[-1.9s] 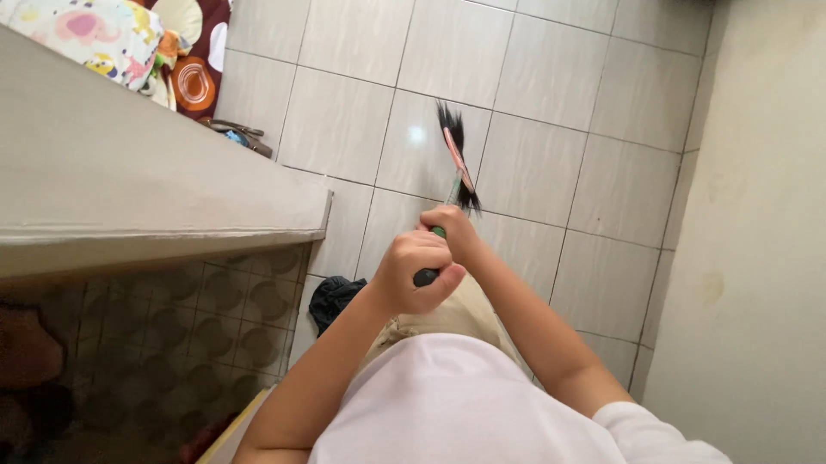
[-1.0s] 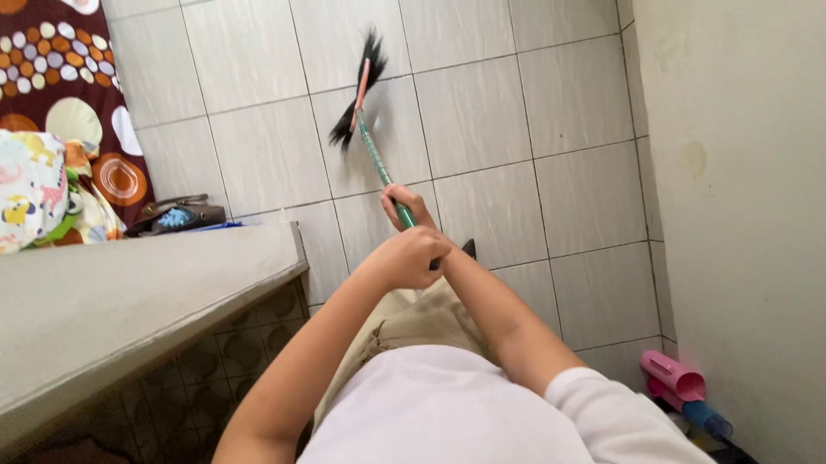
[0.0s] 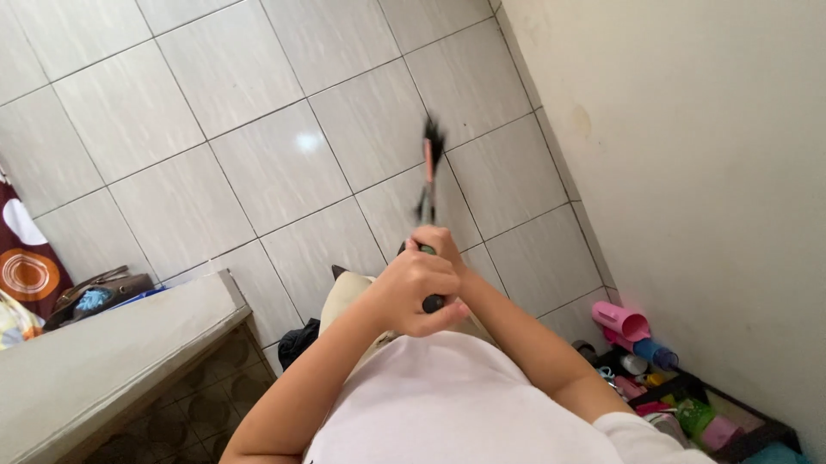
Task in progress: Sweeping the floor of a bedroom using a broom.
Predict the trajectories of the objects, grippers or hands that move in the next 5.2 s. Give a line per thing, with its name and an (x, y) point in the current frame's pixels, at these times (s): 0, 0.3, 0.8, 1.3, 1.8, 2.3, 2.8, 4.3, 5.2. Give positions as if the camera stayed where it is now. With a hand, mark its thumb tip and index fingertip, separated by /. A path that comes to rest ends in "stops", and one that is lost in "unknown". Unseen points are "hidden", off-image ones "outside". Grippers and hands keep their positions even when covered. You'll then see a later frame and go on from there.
broom with green handle and black bristles: (429, 206) (507, 248) (353, 130) (439, 145) (295, 65) (504, 81) outside outside outside
left hand: (459, 306)/(437, 305) (483, 286)/(468, 288) (406, 201)/(395, 208) (405, 172)/(387, 177) (366, 138)/(351, 146) (494, 108)/(479, 116) outside/(457, 6) outside outside
right hand: (410, 237)/(421, 239) (456, 260)/(468, 261) (351, 162)/(358, 153) (398, 175)/(409, 177) (305, 110)/(311, 97) (465, 122)/(470, 123) (391, 24)/(408, 30) outside outside

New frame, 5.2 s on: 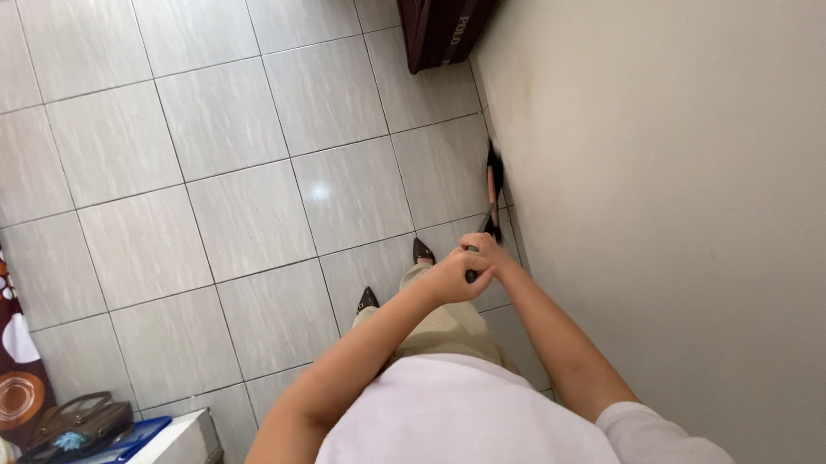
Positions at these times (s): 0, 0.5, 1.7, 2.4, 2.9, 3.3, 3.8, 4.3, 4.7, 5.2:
broom with green handle and black bristles: (488, 222) (402, 191) (416, 110) (327, 55) (287, 37) outside (256, 40) (272, 142) (287, 134) (310, 261)
left hand: (494, 276)/(479, 285) (498, 216)/(486, 232) (427, 159)/(418, 170) (397, 92)/(387, 108) (363, 48)/(362, 61) outside/(369, 13) (342, 29)/(338, 44) (320, 65)/(328, 90) (347, 117)/(351, 134) (330, 200)/(339, 218)
right hand: (454, 253)/(465, 251) (412, 219)/(418, 213) (399, 154)/(412, 155) (345, 115)/(362, 109) (308, 79)/(309, 67) (344, 58)/(361, 51) (284, 66)/(278, 49) (341, 168)/(337, 153) (345, 166)/(344, 153) (367, 253)/(361, 250)

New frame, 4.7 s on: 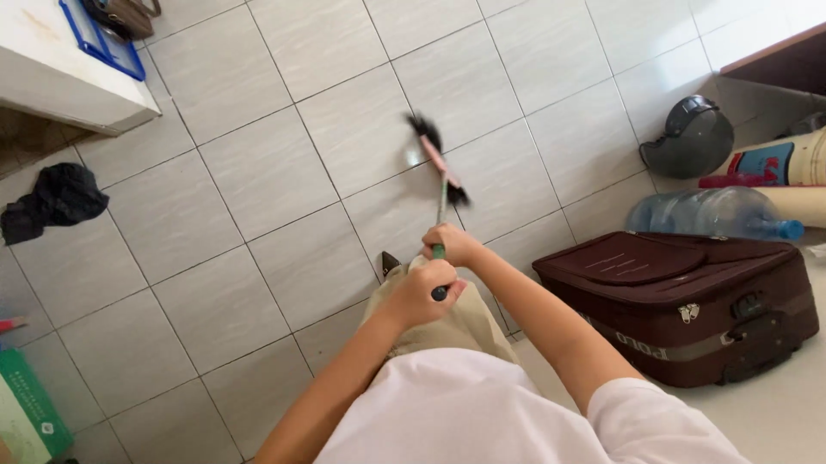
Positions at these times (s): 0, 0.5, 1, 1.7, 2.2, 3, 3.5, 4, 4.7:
broom with green handle and black bristles: (443, 206) (316, 264) (390, 213) (279, 255) (235, 221) (270, 127) (29, 293) (28, 202) outside
left hand: (463, 285)/(448, 290) (372, 306)/(356, 317) (390, 290)/(382, 297) (346, 294)/(336, 305) (229, 281)/(223, 301) (251, 185)/(245, 194) (107, 247)/(106, 266) (60, 232)/(53, 245) (46, 150)/(32, 162)
right hand: (425, 252)/(437, 249) (339, 300)/(341, 291) (385, 252)/(394, 250) (318, 278)/(328, 269) (274, 268)/(277, 259) (293, 179)/(301, 175) (95, 283)/(85, 279) (99, 221)/(96, 220) (57, 187)/(59, 170)

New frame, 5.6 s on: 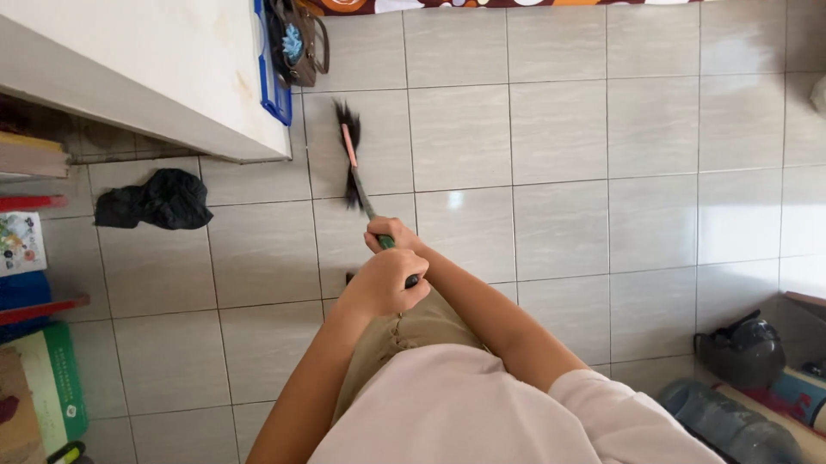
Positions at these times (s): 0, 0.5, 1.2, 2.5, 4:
broom with green handle and black bristles: (365, 202) (506, 191) (482, 91) outside outside
left hand: (421, 284)/(404, 285) (447, 230)/(447, 230) (480, 145)/(469, 141) outside outside
right hand: (365, 237)/(382, 239) (450, 212)/(460, 216) (456, 137)/(461, 141) (576, 40)/(581, 47) (587, 33)/(593, 41)

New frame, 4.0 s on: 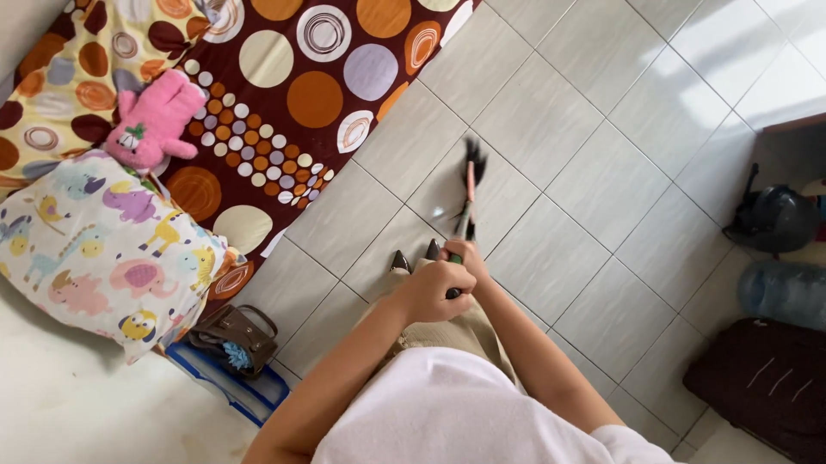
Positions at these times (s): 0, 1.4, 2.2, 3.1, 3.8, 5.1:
broom with green handle and black bristles: (465, 223) (535, 50) (579, 51) (549, 211) (612, 160) (491, 400)
left hand: (465, 300)/(453, 296) (593, 119)/(586, 119) (580, 69)/(571, 62) (551, 169)/(544, 165) (552, 165)/(547, 152) (483, 397)/(479, 379)
right hand: (443, 256)/(453, 256) (514, 90)/(519, 95) (514, 96)/(521, 98) (507, 189)/(500, 191) (558, 160)/(549, 165) (473, 342)/(464, 346)

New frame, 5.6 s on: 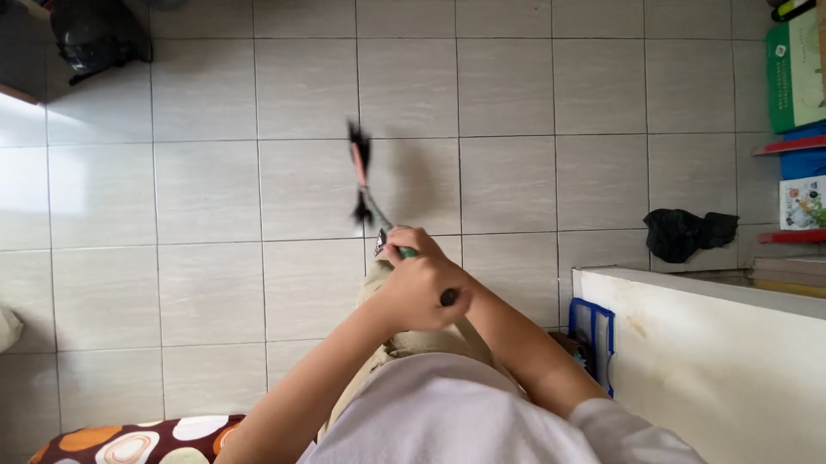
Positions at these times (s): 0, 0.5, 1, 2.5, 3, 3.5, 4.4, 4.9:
broom with green handle and black bristles: (378, 213) (441, 158) (338, 127) (347, 5) outside outside outside outside
left hand: (461, 291)/(451, 294) (437, 198)/(426, 210) (444, 171)/(430, 185) (392, 23)/(393, 40) outside outside outside outside
right hand: (381, 247)/(390, 245) (411, 199)/(418, 198) (356, 168)/(361, 156) (352, 75)/(346, 68) (310, 30)/(320, 24) (272, 39)/(271, 32) outside outside

